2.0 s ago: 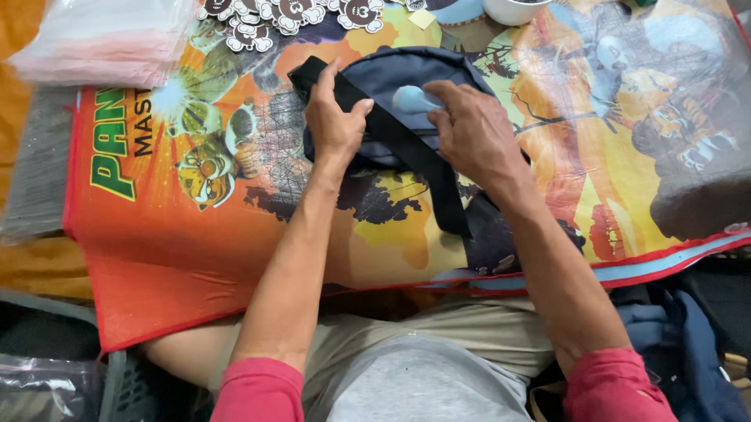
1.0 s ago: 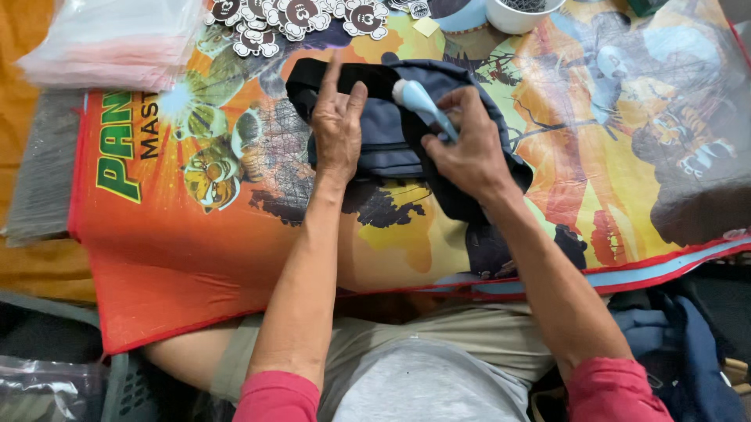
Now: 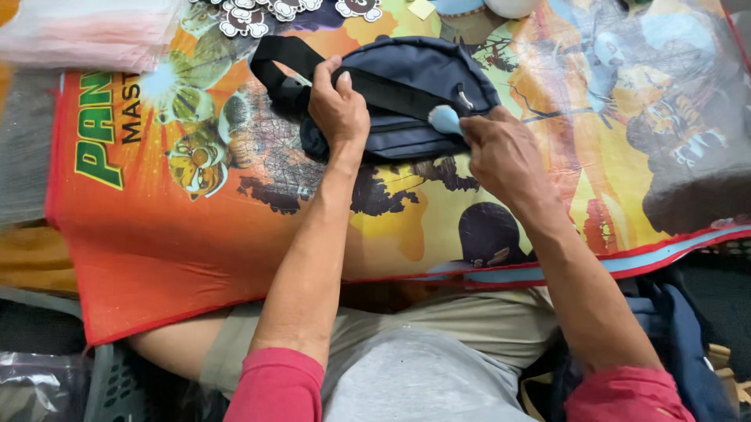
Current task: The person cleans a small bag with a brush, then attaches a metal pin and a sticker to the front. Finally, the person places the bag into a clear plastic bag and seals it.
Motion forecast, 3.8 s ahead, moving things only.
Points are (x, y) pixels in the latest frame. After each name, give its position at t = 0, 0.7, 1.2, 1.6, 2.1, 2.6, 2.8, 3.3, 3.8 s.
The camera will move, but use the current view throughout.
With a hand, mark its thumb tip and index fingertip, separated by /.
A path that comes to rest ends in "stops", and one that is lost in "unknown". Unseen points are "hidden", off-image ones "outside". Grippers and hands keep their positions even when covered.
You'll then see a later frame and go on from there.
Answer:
navy and maroon waist bag: (399, 100) (406, 92) (403, 107) (405, 101) (408, 100) (376, 91) (379, 83) (390, 82) (395, 83)
light blue brush: (452, 122) (418, 112) (423, 95) (486, 107) (466, 97) (460, 99) (463, 100) (527, 80) (494, 102)
left hand: (342, 75)/(340, 59) (349, 84)/(348, 72) (382, 83)/(378, 71) (350, 92)/(350, 76) (367, 88)/(366, 85) (452, 116)/(449, 67) (457, 111)/(443, 90) (444, 137)/(426, 118) (437, 142)/(419, 133)
right hand: (468, 131)/(458, 124) (428, 129)/(427, 115) (431, 111)/(433, 108) (495, 122)/(493, 111) (473, 120)/(479, 92) (469, 115)/(466, 95) (475, 120)/(473, 89) (541, 104)/(526, 83) (519, 119)/(503, 103)

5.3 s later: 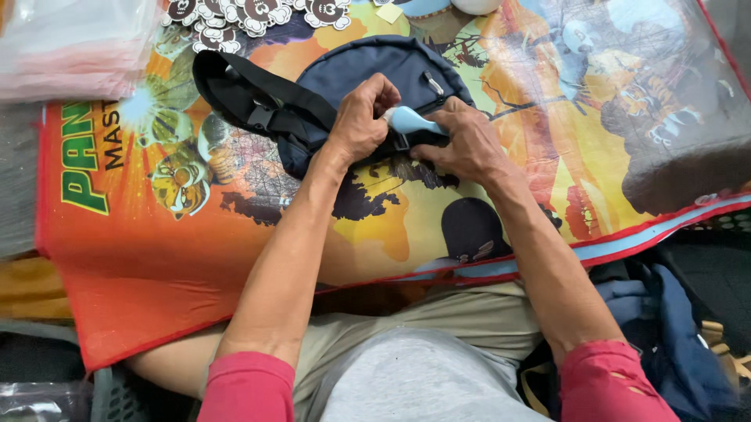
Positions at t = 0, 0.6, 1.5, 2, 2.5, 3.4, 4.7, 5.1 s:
navy and maroon waist bag: (358, 88) (368, 91) (376, 98) (373, 100) (374, 99) (379, 101) (383, 100) (387, 95)
light blue brush: (419, 122) (435, 118) (421, 105) (406, 97) (401, 76) (452, 80) (393, 53) (438, 36)
left hand: (380, 120)/(394, 106) (406, 118)/(401, 126) (368, 83)/(368, 97) (360, 104)/(379, 99) (369, 115)/(361, 115) (322, 124)/(312, 129) (347, 107)/(335, 115) (348, 115)/(336, 124)
right hand: (414, 153)/(421, 122) (437, 118)/(441, 125) (433, 122)/(428, 102) (422, 107)/(414, 95) (415, 94)/(411, 92) (466, 92)/(457, 80) (400, 71)/(404, 72) (444, 53)/(457, 40)

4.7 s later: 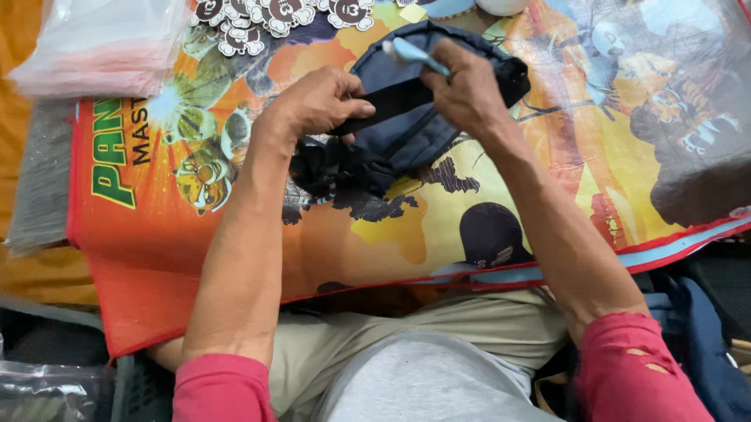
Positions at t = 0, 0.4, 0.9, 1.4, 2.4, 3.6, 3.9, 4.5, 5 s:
navy and maroon waist bag: (408, 103) (412, 97) (413, 101) (407, 103) (404, 109) (419, 110) (421, 111) (423, 111) (408, 116)
light blue brush: (420, 56) (466, 39) (496, 58) (440, 72) (406, 76) (467, 73) (472, 109) (505, 75) (493, 119)
left hand: (373, 109)/(360, 117) (372, 117)/(360, 126) (368, 120)/(361, 130) (370, 123)/(369, 134) (392, 114)/(397, 106) (379, 125)/(381, 117) (369, 129)/(381, 117) (361, 127)/(386, 129) (344, 117)/(374, 107)
right hand: (426, 73)/(430, 75) (471, 56)/(485, 42) (510, 71)/(503, 64) (455, 93)/(451, 74) (411, 96)/(414, 97) (486, 92)/(474, 77) (494, 126)/(472, 113) (524, 98)/(513, 96) (493, 147)/(488, 139)

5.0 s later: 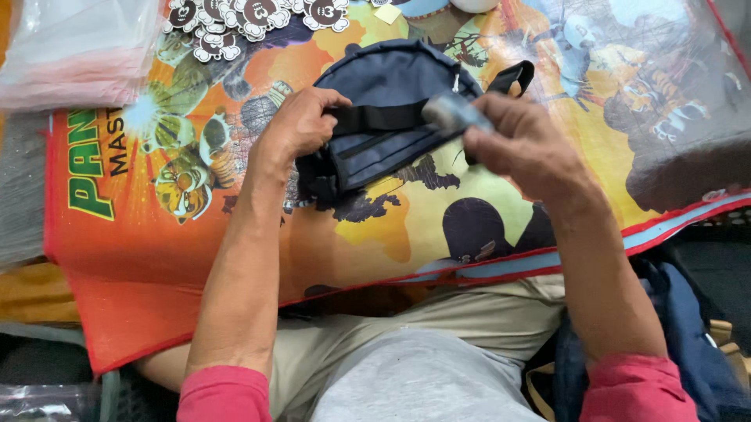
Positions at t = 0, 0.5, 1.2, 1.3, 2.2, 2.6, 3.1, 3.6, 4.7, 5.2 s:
navy and maroon waist bag: (385, 115) (357, 116) (348, 124) (348, 118) (337, 101) (367, 100) (365, 96) (361, 97) (372, 94) (371, 89)
light blue brush: (464, 115) (456, 72) (574, 84) (578, 83) (525, 66) (344, 137) (495, 83) (482, 110) stops
left hand: (320, 119)/(350, 108) (432, 94)/(413, 113) (432, 113)/(418, 98) (441, 109)/(438, 98) (254, 145)/(256, 130) (291, 143)/(298, 123) (278, 116)/(256, 128) (257, 127)/(245, 103) (295, 108)/(284, 116) (310, 122)/(301, 129)
right hand: (464, 142)/(460, 135) (465, 99)/(470, 96) (536, 74)/(529, 92) (542, 72)/(529, 88) (534, 69)/(510, 82) (372, 143)/(368, 140) (517, 97)/(517, 87) (485, 103)/(500, 73) (489, 71)/(507, 63) (441, 133)/(488, 100)

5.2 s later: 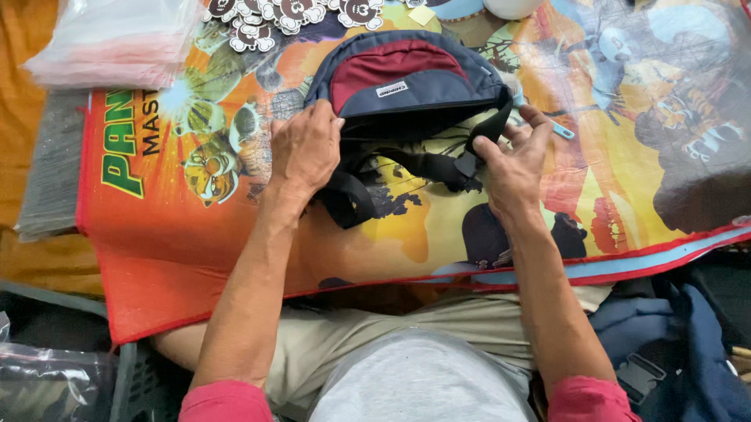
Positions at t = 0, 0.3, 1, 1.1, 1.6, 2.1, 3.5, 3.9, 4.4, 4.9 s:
navy and maroon waist bag: (405, 89) (410, 95) (400, 99) (397, 100) (395, 99) (388, 101) (392, 94) stops
left hand: (341, 118)/(332, 124) (353, 133)/(341, 128) (346, 156)/(339, 146) (339, 152)/(337, 146) (374, 159)/(377, 151) (412, 136)/(410, 122) (409, 138)/(397, 153) (426, 141)/(396, 150) (410, 131)/(395, 158) (416, 134)/(393, 162)
right hand: (470, 137)/(521, 108) (444, 135)/(500, 103) (447, 120)/(457, 117) (474, 112)/(462, 91) (461, 107)/(451, 88) (428, 134)/(432, 98) (475, 65)/(478, 64) (425, 140)/(456, 78) (438, 131)/(460, 91) (481, 117)/(475, 90)

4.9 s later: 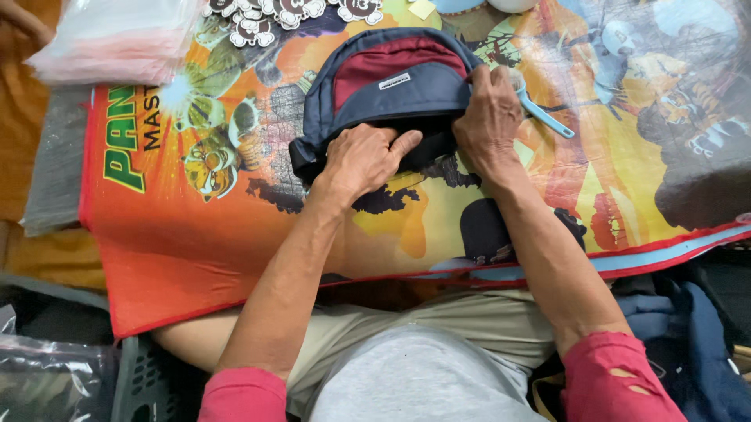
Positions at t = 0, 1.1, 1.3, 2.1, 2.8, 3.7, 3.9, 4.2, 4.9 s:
navy and maroon waist bag: (393, 91) (398, 98) (399, 100) (397, 97) (398, 97) (393, 92) (384, 92) (387, 92) (380, 112)
left hand: (413, 130)/(391, 158) (384, 140)/(385, 120) (356, 161)/(351, 146) (350, 174)/(347, 151) (414, 150)/(406, 122) (407, 125)/(409, 111) (402, 121)/(397, 116) (406, 124)/(400, 120) (423, 112)/(424, 121)
right hand: (480, 113)/(474, 86) (438, 140)/(453, 125) (445, 137)/(447, 140) (349, 171)/(353, 167) (446, 135)/(455, 138) (388, 141)/(422, 143) (403, 158)/(433, 126) (431, 140)/(439, 134) (458, 113)/(465, 110)

